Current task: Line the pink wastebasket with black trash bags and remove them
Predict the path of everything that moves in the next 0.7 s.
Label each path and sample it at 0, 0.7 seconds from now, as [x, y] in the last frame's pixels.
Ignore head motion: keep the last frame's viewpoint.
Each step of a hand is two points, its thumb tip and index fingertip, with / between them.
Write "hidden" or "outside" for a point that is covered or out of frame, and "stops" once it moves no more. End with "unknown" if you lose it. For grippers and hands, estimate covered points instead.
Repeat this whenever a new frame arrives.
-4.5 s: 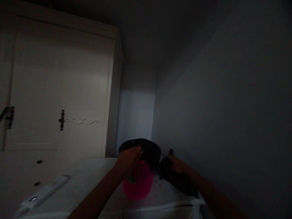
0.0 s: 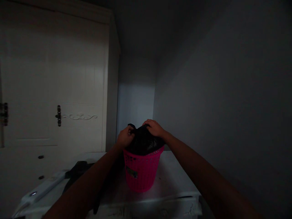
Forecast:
left hand: [133, 134]/[134, 130] [130, 137]/[127, 137]
right hand: [148, 127]/[143, 127] [149, 138]/[146, 139]

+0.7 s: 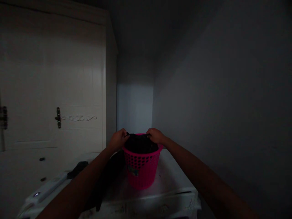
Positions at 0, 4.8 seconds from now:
black trash bag: [141, 145] [143, 152]
left hand: [129, 137]/[127, 137] [129, 178]/[130, 184]
right hand: [148, 137]/[145, 139] [168, 170]/[167, 171]

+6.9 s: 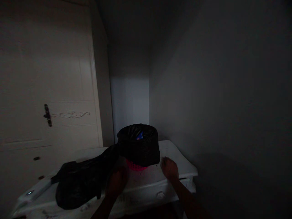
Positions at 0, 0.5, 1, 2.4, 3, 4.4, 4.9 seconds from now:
left hand: [125, 170]/[127, 173] [125, 171]/[127, 171] [126, 170]/[126, 175] [125, 169]/[127, 167] [126, 170]/[125, 161] [125, 170]/[123, 159] [126, 170]/[127, 172]

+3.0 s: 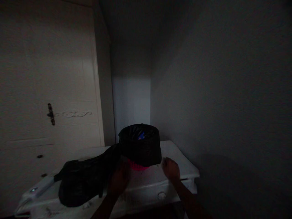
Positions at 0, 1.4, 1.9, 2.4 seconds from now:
left hand: [127, 169]/[127, 161] [127, 169]/[125, 159] [128, 169]/[129, 172] [125, 153]/[129, 152]
right hand: [165, 160]/[164, 162] [165, 161]/[164, 161] [165, 160]/[163, 162] [163, 145]/[159, 149]

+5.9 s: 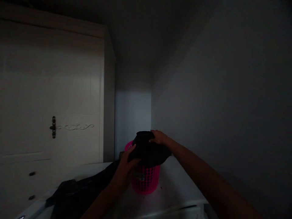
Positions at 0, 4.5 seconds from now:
left hand: [134, 164]/[141, 160] [138, 142]/[142, 133]
right hand: [151, 142]/[151, 134] [141, 138]/[142, 136]

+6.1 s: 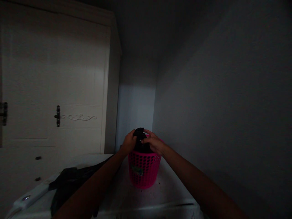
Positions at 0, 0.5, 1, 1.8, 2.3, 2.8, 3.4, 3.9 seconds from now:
black trash bag: [75, 184] [75, 184] [75, 184] [75, 184] [75, 184] [75, 184] [91, 186] [112, 163]
black trash bag: [142, 143] [142, 143] [143, 146] [144, 136] [162, 148] [178, 159] [172, 170] [177, 169]
right hand: [142, 142]/[140, 130] [142, 141]/[141, 133] [158, 145]/[159, 145] [149, 124]/[149, 124] unknown

